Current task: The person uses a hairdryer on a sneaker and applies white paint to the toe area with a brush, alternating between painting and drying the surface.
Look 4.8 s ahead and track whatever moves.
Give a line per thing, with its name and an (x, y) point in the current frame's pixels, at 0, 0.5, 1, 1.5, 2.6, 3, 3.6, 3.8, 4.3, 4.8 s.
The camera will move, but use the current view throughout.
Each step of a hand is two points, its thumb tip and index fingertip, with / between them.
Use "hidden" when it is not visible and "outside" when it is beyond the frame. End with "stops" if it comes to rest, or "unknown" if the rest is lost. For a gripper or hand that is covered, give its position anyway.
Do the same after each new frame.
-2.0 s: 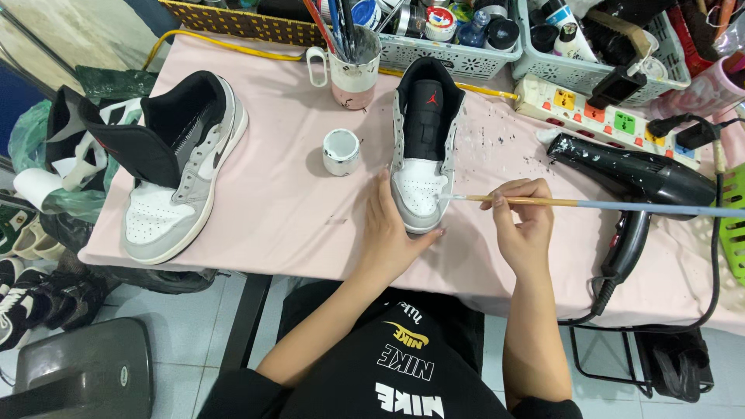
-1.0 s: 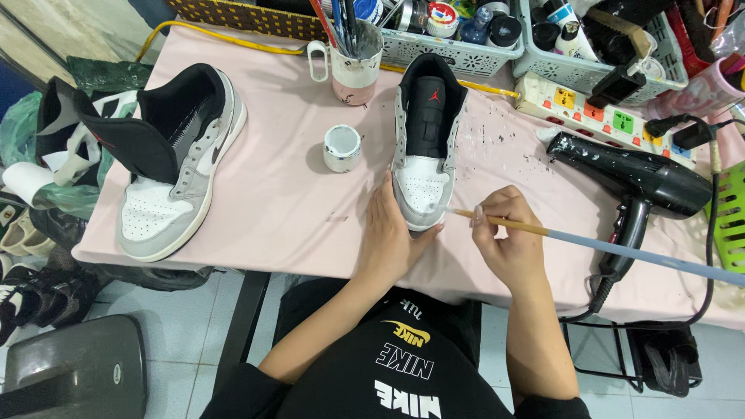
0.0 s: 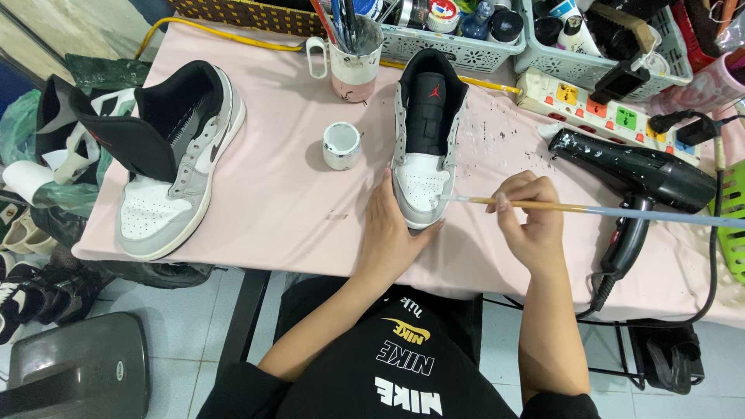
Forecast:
grey, white and black sneaker: (427, 137) (415, 139) (414, 139) (427, 139) (441, 138) stops
long paintbrush with wood and blue handle: (603, 211) (565, 228) (515, 228) (582, 235) (565, 249) (576, 250) (577, 250) (582, 244) (580, 251) (565, 256)
left hand: (441, 225)/(385, 170) (415, 233)/(358, 159) (415, 230)/(352, 158) (423, 232)/(378, 157) (437, 230)/(402, 155) stops
right hand: (498, 196)/(514, 199) (463, 197)/(478, 203) (428, 197)/(441, 198) (490, 187)/(503, 198) (480, 195)/(494, 207) (485, 193)/(497, 204) (485, 193)/(497, 205) (489, 194)/(500, 209) (492, 196)/(503, 209) (475, 195)/(488, 203)

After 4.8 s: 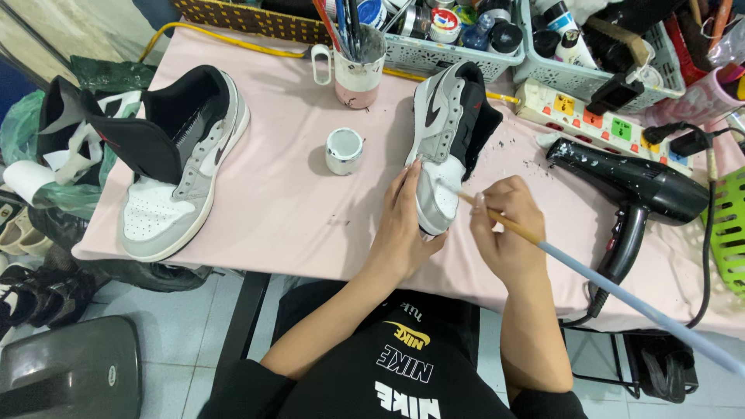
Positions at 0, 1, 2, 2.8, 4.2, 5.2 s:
long paintbrush with wood and blue handle: (567, 261) (589, 260) (574, 263) (571, 230) (576, 210) (593, 221)
right hand: (479, 199)/(492, 208) (489, 207)/(504, 217) (481, 211)/(491, 203) (479, 196)/(487, 190) (475, 190)/(483, 182) (495, 191)/(505, 192)

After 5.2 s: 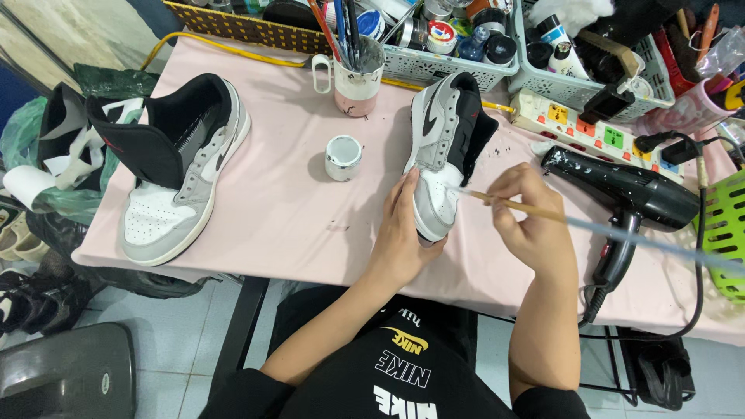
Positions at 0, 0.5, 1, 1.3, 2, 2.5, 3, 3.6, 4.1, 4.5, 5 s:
grey, white and black sneaker: (445, 154) (444, 155) (441, 157) (436, 156) (425, 157) stops
long paintbrush with wood and blue handle: (588, 226) (578, 238) (561, 241) (550, 252) (566, 249) (561, 242) (515, 249) (537, 221) (525, 221) (532, 194) (528, 220)
left hand: (443, 237)/(410, 171) (441, 239)/(407, 172) (438, 240)/(400, 175) (434, 240)/(392, 176) (424, 240)/(374, 176) stops
right hand: (493, 197)/(502, 198) (491, 199)/(500, 198) (484, 199)/(492, 197) (479, 207)/(485, 205) (470, 217)/(479, 223) (473, 208)/(480, 218) (440, 214)/(453, 219) (458, 201)/(467, 210) (446, 200)/(457, 207) (455, 188)/(465, 198) (449, 201)/(459, 205)

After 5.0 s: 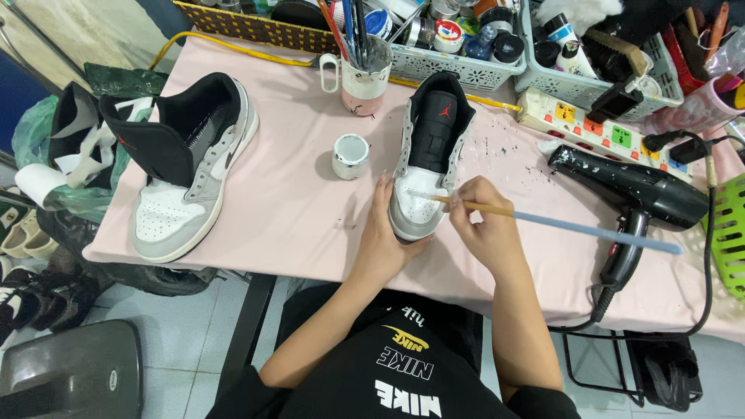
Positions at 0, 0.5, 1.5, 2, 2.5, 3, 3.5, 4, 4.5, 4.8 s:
long paintbrush with wood and blue handle: (536, 219) (546, 232) (509, 245) (590, 241) (569, 268) (550, 260) (566, 246) (569, 252) (542, 264) (548, 257)
right hand: (455, 199)/(465, 203) (471, 200)/(480, 208) (461, 205)/(469, 210) (500, 199)/(505, 207) (483, 225)/(487, 228) (475, 222)/(482, 224) (479, 221)/(485, 228) (480, 221)/(489, 228) (459, 228)/(472, 233) (459, 221)/(470, 229)

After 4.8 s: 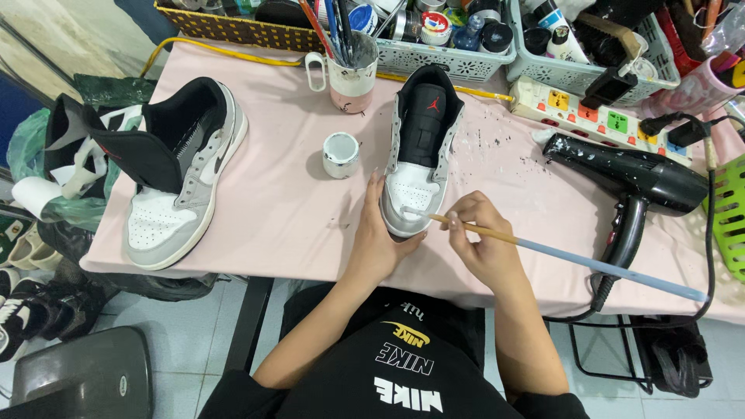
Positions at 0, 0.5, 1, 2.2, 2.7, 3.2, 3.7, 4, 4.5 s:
grey, white and black sneaker: (420, 150) (421, 149) (420, 150) (422, 149) (430, 149) (439, 152) (470, 162) stops
long paintbrush with wood and blue handle: (539, 248) (535, 241) (548, 240) (609, 215) (579, 212) (506, 147) (534, 186) (591, 225) (609, 259)
small white paint jar: (340, 155) (340, 155) (340, 155) (340, 155) (340, 155) (340, 155) (340, 155) (340, 155) (366, 170)
left hand: (424, 235)/(370, 173) (425, 235)/(370, 173) (424, 235)/(373, 174) (421, 232)/(373, 170) (422, 234)/(384, 166) (418, 242)/(391, 171) (406, 226)/(380, 148) (360, 200)/(311, 154) (374, 186)/(348, 144)
right hand: (449, 216)/(460, 223) (446, 214)/(457, 222) (454, 218)/(465, 227) (520, 186)/(530, 190) (559, 151)/(553, 147) (469, 97)/(495, 101) (519, 135)/(541, 149) (603, 159)/(597, 154) (548, 207)/(539, 209)

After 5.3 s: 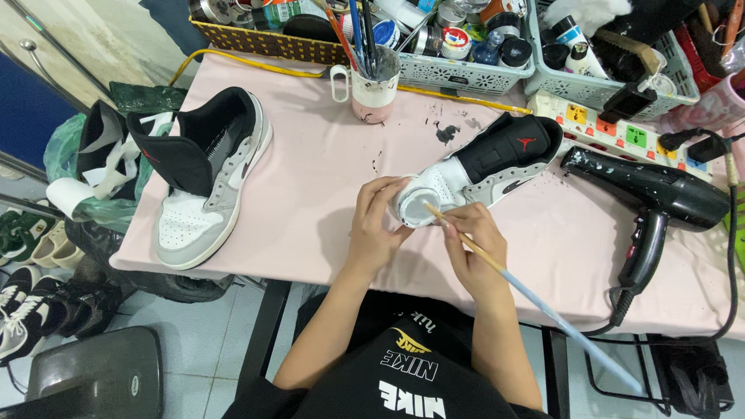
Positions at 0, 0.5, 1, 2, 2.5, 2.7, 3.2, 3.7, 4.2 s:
long paintbrush with wood and blue handle: (518, 284) (561, 243) (572, 239) (574, 246) (566, 256) (575, 255) (567, 255) (560, 246) (566, 251)
small white paint jar: (414, 205) (412, 199) (358, 178) stops
left hand: (417, 227)/(406, 183) (415, 223)/(401, 178) (374, 197)/(322, 161) (440, 226)/(401, 180) (439, 226)/(401, 183) (439, 225)/(402, 182) (441, 227)/(403, 182) (446, 229)/(410, 181) (443, 229)/(408, 179)
right hand: (448, 222)/(458, 227) (496, 207)/(494, 224) (547, 207)/(538, 215) (488, 210)/(495, 216) (481, 215)/(490, 221) (487, 213)/(496, 221) (485, 213)/(494, 219) (481, 204)/(487, 213) (478, 206)/(488, 220)

